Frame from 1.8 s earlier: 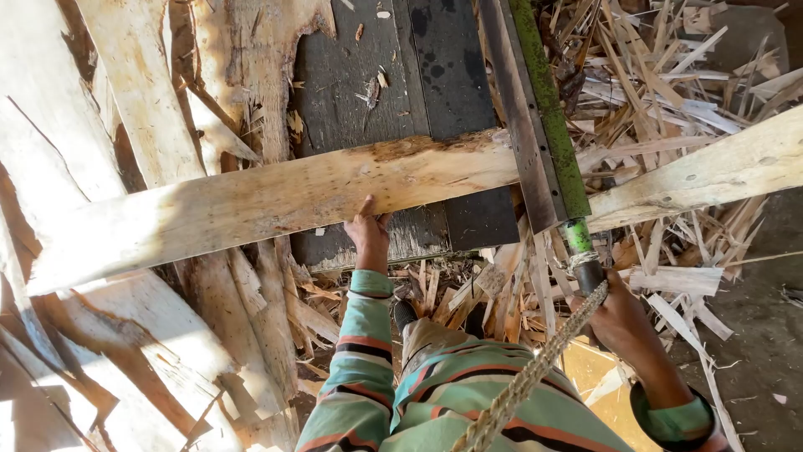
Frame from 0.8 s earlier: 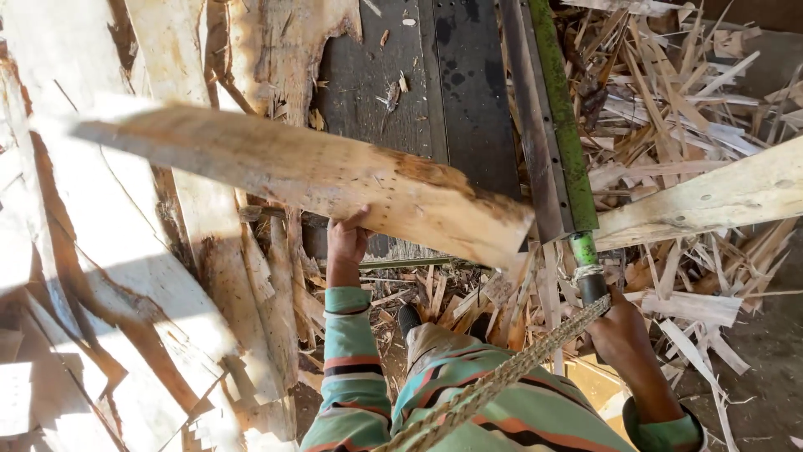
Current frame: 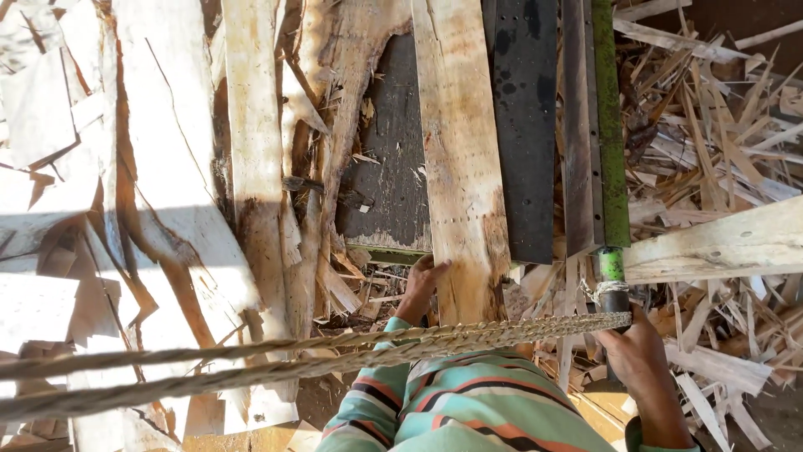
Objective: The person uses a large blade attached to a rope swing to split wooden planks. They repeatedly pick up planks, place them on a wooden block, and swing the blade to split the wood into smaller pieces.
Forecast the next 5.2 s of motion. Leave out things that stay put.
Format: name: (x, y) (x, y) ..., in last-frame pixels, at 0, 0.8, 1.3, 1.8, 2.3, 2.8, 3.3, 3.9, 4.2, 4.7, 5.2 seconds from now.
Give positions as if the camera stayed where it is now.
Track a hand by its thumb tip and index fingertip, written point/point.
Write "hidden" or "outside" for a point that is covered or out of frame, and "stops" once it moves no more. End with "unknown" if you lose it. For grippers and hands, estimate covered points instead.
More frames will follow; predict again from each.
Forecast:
green lever cutter blade: (597, 138) (599, 130) (599, 137) (599, 147) (624, 133) (580, 156) (594, 103) (594, 103) (594, 103) (594, 103) (615, 121)
long straight wooden plank: (458, 138) (386, 181) (380, 186) (320, 140) (343, 129) (350, 156) (353, 199) (391, 227) (434, 188) (503, 120) (534, 116)
left hand: (448, 263)/(444, 254) (312, 212)/(315, 217) (379, 199)/(385, 198) (331, 158)/(314, 156) (337, 148)/(315, 143) (331, 171)/(318, 172) (321, 195)/(313, 188) (410, 287)/(403, 273) (431, 258)/(427, 246) (472, 254)/(472, 231) (497, 247)/(479, 210)
right hand: (598, 326)/(605, 318) (596, 328)/(606, 317) (592, 329)/(607, 312) (597, 330)/(617, 306) (624, 319)/(649, 310) (571, 331)/(583, 323) (554, 347)/(568, 356) (506, 332)/(502, 318) (513, 336)/(510, 318) (532, 296)/(527, 298) (594, 337)/(615, 296)

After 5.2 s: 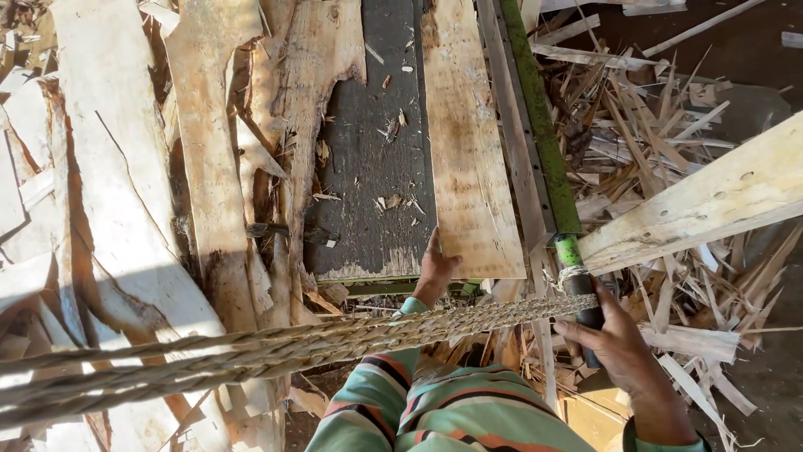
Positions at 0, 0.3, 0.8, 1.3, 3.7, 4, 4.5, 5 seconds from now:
green lever cutter blade: (533, 126) (527, 124) (520, 125) (512, 141) hidden hidden hidden hidden
long straight wooden plank: (467, 132) (463, 120) (454, 115) (453, 119) outside outside outside outside
narrow wooden plank with flared end: (207, 151) (207, 151) (207, 151) (207, 151) (207, 151) (207, 151) (207, 151) (208, 172)
left hand: (460, 258)/(437, 226) (461, 240)/(435, 209) (461, 228)/(435, 200) (463, 230)/(435, 199) (148, 393)/(122, 381) outside (230, 387)/(188, 371) (205, 389)/(190, 376)
right hand: (558, 324)/(570, 282) (559, 317)/(585, 275) (569, 308)/(583, 268) (542, 318)/(552, 296) (405, 333)/(404, 326) (344, 349)/(348, 340) (293, 349)/(296, 330) (237, 304)/(238, 282)

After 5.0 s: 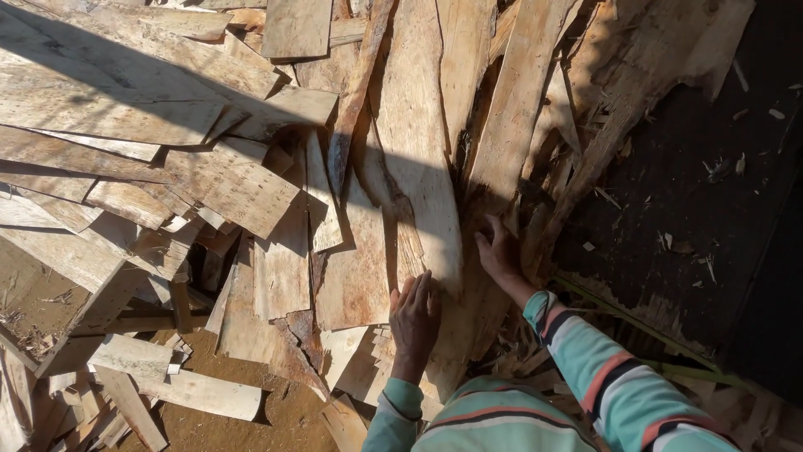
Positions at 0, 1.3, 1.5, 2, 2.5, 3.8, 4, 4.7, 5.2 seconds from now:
narrow wooden plank with flared end: (517, 94) (579, 201) (599, 250) (589, 222) (572, 203) (561, 199) (544, 194) (576, 146) (579, 223)
left hand: (435, 291)/(429, 271) (582, 208)/(570, 198) (613, 229)/(605, 224) (641, 265)/(637, 245) (644, 256)/(617, 231) (632, 247)/(604, 222) (640, 249)/(601, 223) (711, 233)/(678, 211) (598, 256)/(603, 230)
right hand: (476, 232)/(486, 214) (599, 380)/(592, 362) (628, 438)/(623, 417) (713, 443)/(716, 440) outside outside outside outside outside

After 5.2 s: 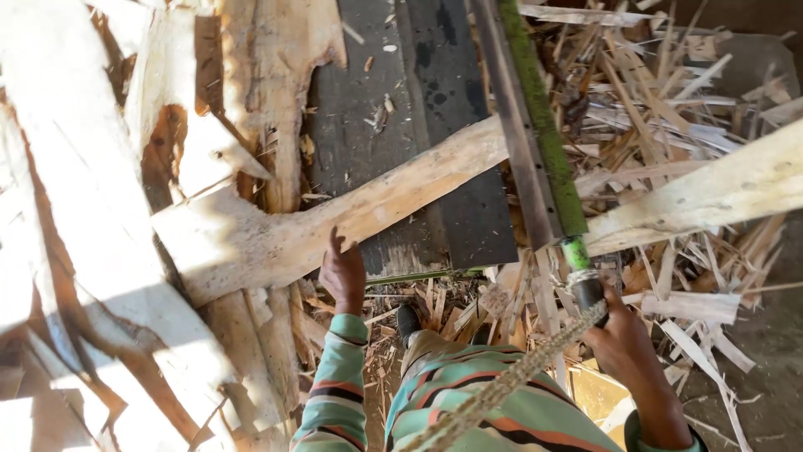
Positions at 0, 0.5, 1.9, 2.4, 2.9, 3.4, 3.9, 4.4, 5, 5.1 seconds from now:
green lever cutter blade: (533, 132) (529, 115) (536, 117) (545, 102) (523, 128) (520, 113) (513, 120) (510, 127) (532, 129) (534, 123)
narrow wooden plank with flared end: (339, 220) (322, 193) (318, 153) (317, 143) (319, 148) (268, 129) (351, 112) (342, 126) (398, 106) (407, 98)
left hand: (354, 243)/(337, 224) (292, 215)/(286, 212) (353, 170)/(359, 189) (366, 152)/(348, 153) (367, 157)/(351, 156) (304, 119)/(305, 119) (320, 227)/(285, 221) (306, 237)/(273, 244) (371, 236)/(381, 234) (402, 235)/(405, 224)
right hand: (579, 321)/(596, 282) (572, 315)/(594, 281) (577, 314)/(603, 283) (594, 318)/(625, 279) (551, 321)/(566, 300) (562, 321)/(581, 306) (557, 319)/(576, 310) (558, 318)/(577, 308) (564, 313)/(580, 303) (564, 308)/(584, 299)

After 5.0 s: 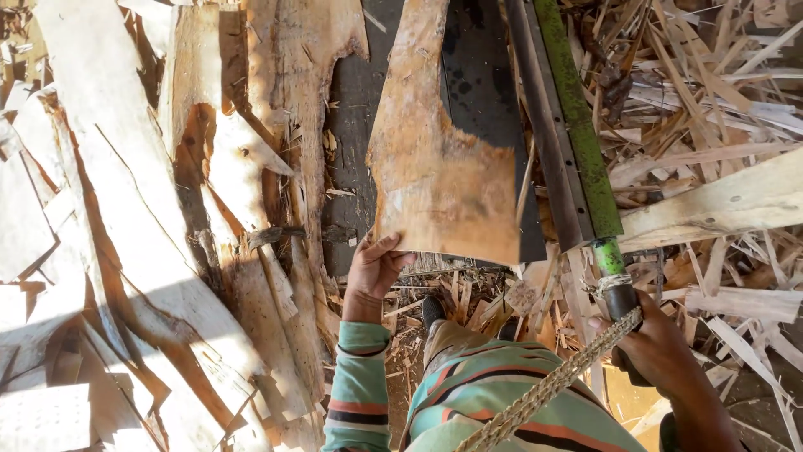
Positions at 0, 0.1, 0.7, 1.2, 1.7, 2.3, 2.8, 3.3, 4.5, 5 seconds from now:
green lever cutter blade: (565, 132) (565, 126) (575, 119) (537, 138) (560, 109) (547, 77) (559, 93) stops
narrow wooden plank with flared end: (417, 100) (427, 91) (441, 86) (431, 96) (414, 98) (404, 98) (221, 212) outside outside outside
pale wooden plank with pointed tail: (132, 245) (132, 245) (132, 245) (132, 245) (132, 245) (132, 245) (132, 245) (132, 245) (170, 267) (189, 275)
left hand: (390, 237)/(400, 234) (422, 236)/(424, 223) (469, 221)/(462, 212) (458, 213)/(453, 204) (425, 216)/(427, 215) (425, 211)/(421, 204) (343, 295)/(344, 289) outside (236, 436)/(201, 426) (223, 444)/(201, 432)
right hand: (592, 320)/(609, 308) (593, 316)/(614, 305) (621, 324)/(638, 285) (569, 320)/(583, 299) (595, 319)/(614, 298) (601, 306)/(612, 291) unknown

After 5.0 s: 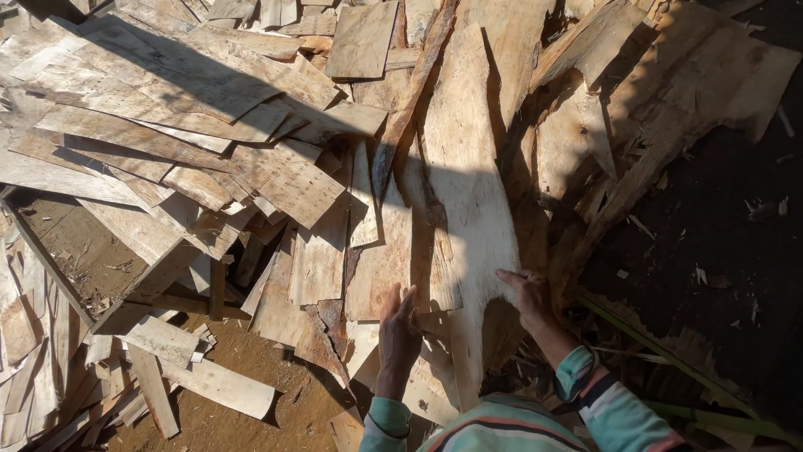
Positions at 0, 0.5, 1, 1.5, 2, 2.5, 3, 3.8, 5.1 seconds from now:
pale wooden plank with pointed tail: (467, 182) (600, 227) (658, 288) (772, 308) outside outside outside (777, 293) (635, 265)
left hand: (414, 310)/(414, 286) (519, 341)/(512, 316) (609, 378)/(606, 352) (681, 416)/(669, 397) (730, 423)/(734, 401) (738, 415)/(734, 392) (749, 420)/(738, 396) (743, 354)/(737, 346) (715, 316)/(689, 315)
right hand: (499, 273)/(502, 280) (594, 316)/(592, 312) (667, 364)/(658, 355) outside outside outside outside outside outside

